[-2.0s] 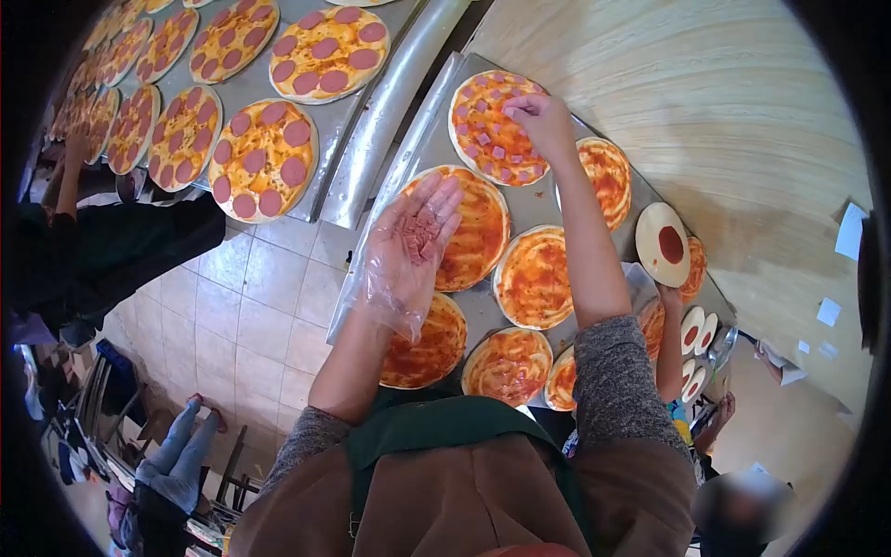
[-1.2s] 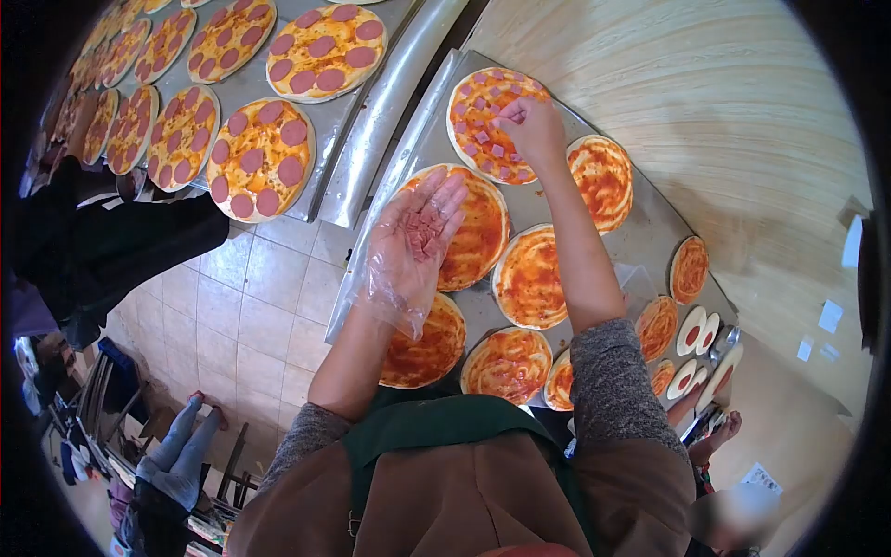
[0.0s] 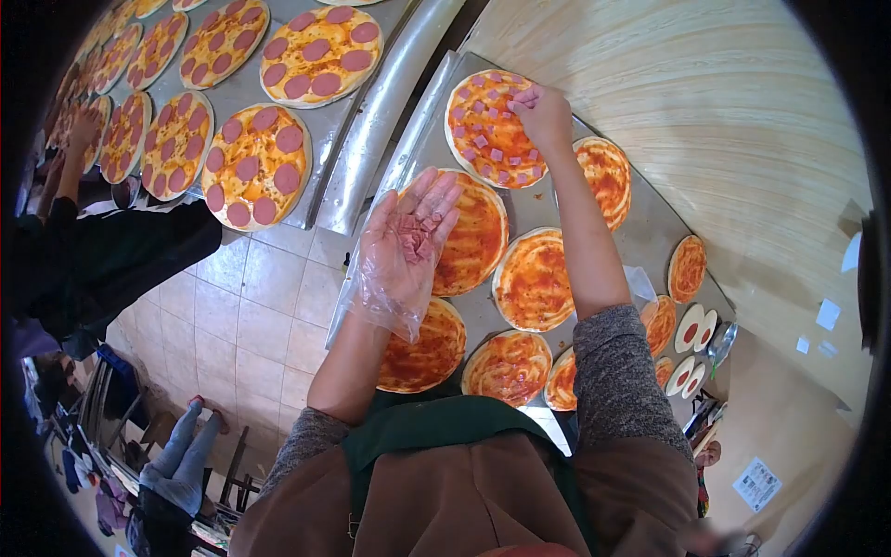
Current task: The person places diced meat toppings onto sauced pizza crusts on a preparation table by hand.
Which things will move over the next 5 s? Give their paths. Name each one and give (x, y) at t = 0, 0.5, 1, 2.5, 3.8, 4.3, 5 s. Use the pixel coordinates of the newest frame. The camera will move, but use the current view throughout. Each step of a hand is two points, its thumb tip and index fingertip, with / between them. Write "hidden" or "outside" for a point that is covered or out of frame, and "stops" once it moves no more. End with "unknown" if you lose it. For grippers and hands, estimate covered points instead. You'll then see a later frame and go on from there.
handful of pink diced meat: (415, 237) (427, 227) (444, 231) (434, 235) (437, 241) (429, 241) (433, 248)
left hand: (393, 192)/(434, 175) (388, 180)/(439, 160) (415, 180)/(466, 166) (404, 186)/(452, 170) (413, 190)/(460, 176) (402, 191)/(451, 174) (405, 197)/(453, 180)
right hand: (512, 105)/(518, 102) (454, 211)/(455, 195) (513, 160)/(511, 159) (499, 126)/(501, 130) (518, 180)/(519, 166) (520, 145)/(529, 146) (531, 137)/(535, 134)

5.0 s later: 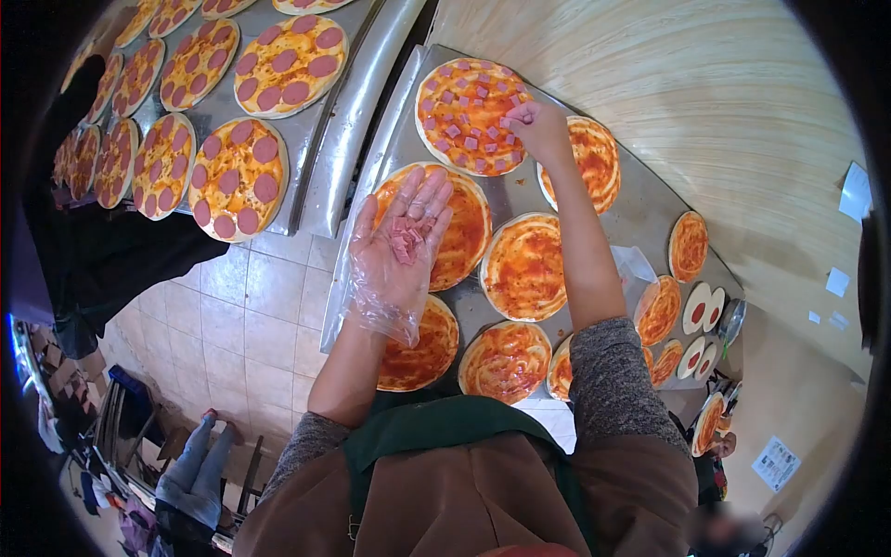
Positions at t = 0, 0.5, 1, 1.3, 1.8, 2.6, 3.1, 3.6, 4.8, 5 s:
handful of pink diced meat: (405, 242) (405, 239) (406, 232) (407, 229) (409, 232) (391, 234) (388, 239) hidden (465, 478) (467, 512)
left hand: (372, 193)/(421, 172) (373, 192)/(420, 170) (366, 186)/(417, 161) (369, 185)/(421, 157) (377, 188)/(425, 165) (356, 194)/(403, 168) (352, 195)/(401, 170) unknown
right hand: (505, 122)/(511, 119) (507, 101)/(511, 97) (457, 141)/(461, 134) (420, 223)/(423, 210) (471, 168)/(470, 157) (496, 106)/(496, 102) (495, 107)/(499, 104) (495, 100)/(485, 95) (508, 519)/(514, 511) (474, 533)/(485, 523)

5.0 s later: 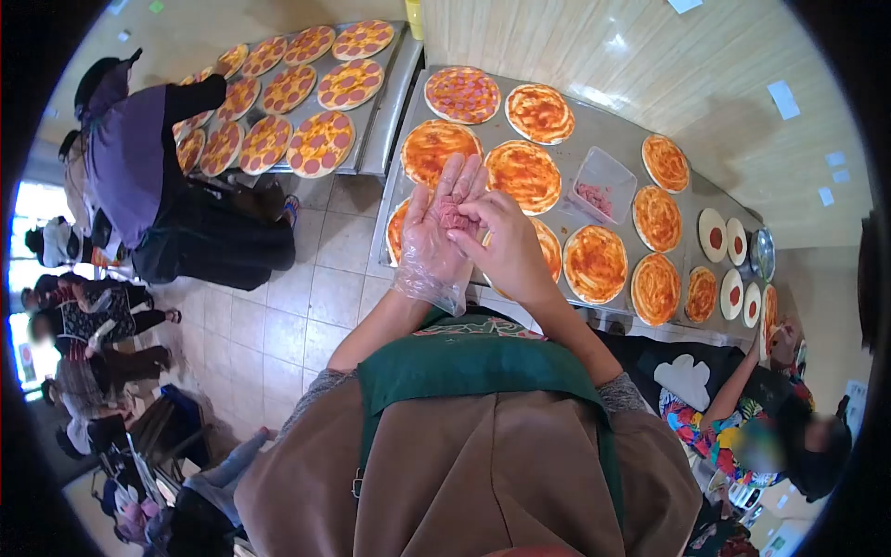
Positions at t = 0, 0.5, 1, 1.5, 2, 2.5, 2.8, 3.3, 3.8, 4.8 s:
handful of pink diced meat: (452, 216) (422, 196) (367, 199) (341, 210) (339, 211) (337, 212) (335, 201) (344, 196) (348, 198) (336, 214)
left hand: (425, 183)/(460, 155) (403, 174)/(433, 154) (354, 179)/(380, 166) (320, 199)/(339, 183) unknown
right hand: (459, 232)/(465, 213) (447, 192)/(441, 182) (408, 166)/(410, 164) (407, 138)/(408, 140) (407, 143)/(411, 145) (399, 146)/(404, 143) (333, 190)/(339, 185) (345, 184)/(350, 180) (257, 241)/(256, 243) (410, 160)/(412, 157)

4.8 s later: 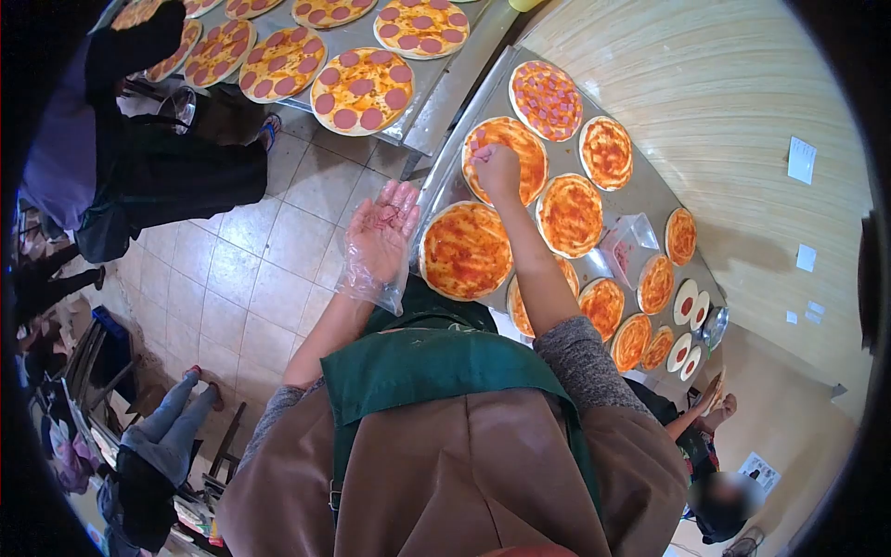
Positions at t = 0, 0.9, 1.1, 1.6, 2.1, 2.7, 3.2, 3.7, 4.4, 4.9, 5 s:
handful of pink diced meat: (386, 219) (389, 217) (391, 217) (409, 220) (437, 219) (421, 222) (414, 227) stops
left hand: (367, 199)/(394, 184) (368, 198)/(397, 182) (373, 198)/(400, 183) (390, 195)/(425, 183) (422, 196)/(454, 193) (413, 199)/(440, 193) (409, 200)/(434, 194) unknown
right hand: (475, 160)/(478, 158) (480, 165)/(479, 164) (477, 174)/(483, 172) (466, 172)/(472, 172) (448, 212)/(447, 207) (500, 182)/(499, 181) (493, 189)/(493, 188) (504, 185)/(505, 183) (507, 200)/(503, 197) (498, 200)/(500, 200) (499, 198)/(501, 198)

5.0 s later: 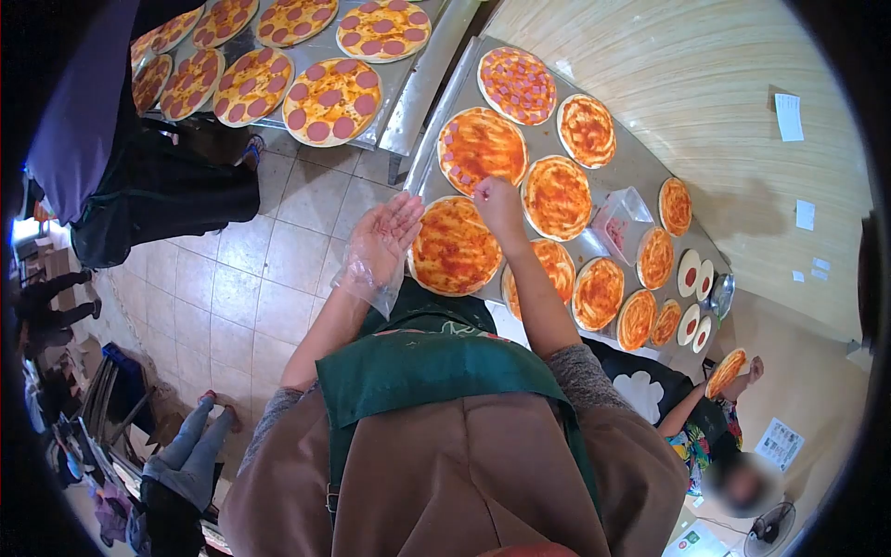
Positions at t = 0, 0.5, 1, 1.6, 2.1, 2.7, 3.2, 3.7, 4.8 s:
left hand: (381, 205)/(407, 197) (380, 205)/(407, 197) (386, 205)/(412, 198) (381, 203)/(407, 195) (387, 204)/(413, 196) (389, 202)/(415, 195) (394, 200)/(420, 194) stops
right hand: (480, 189)/(482, 189) (496, 184)/(496, 184) (491, 190)/(495, 190) (473, 188)/(473, 184) (512, 191)/(510, 186) (507, 187)/(513, 185) (492, 189)/(502, 187) (530, 176)/(529, 171) (513, 169)/(519, 168)

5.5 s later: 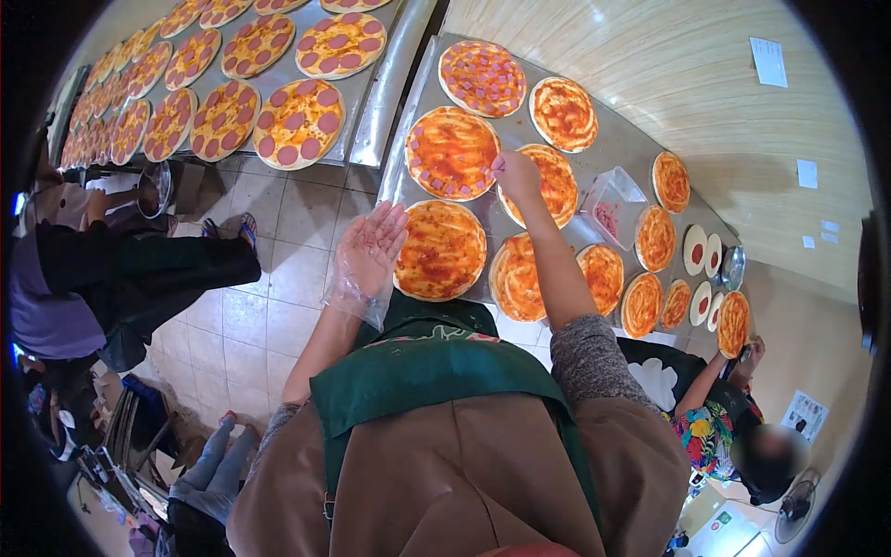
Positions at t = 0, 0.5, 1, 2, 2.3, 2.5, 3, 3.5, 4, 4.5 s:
handful of pink diced meat: (374, 242) (379, 243) (404, 241) (378, 233) (374, 231) (372, 230) (370, 229) (368, 228) (376, 232) (383, 236)
left hand: (362, 217)/(389, 205) (354, 213)/(394, 197) (376, 212)/(416, 198) (354, 203)/(393, 187) unknown
right hand: (493, 174)/(498, 171) (457, 171)/(461, 170) (417, 237)/(419, 226) (465, 150)/(467, 150) (462, 150)/(463, 150) (461, 152)/(461, 153) (461, 151)/(461, 151) (504, 157)/(507, 150) (488, 159)/(494, 153) (482, 143)/(482, 137)

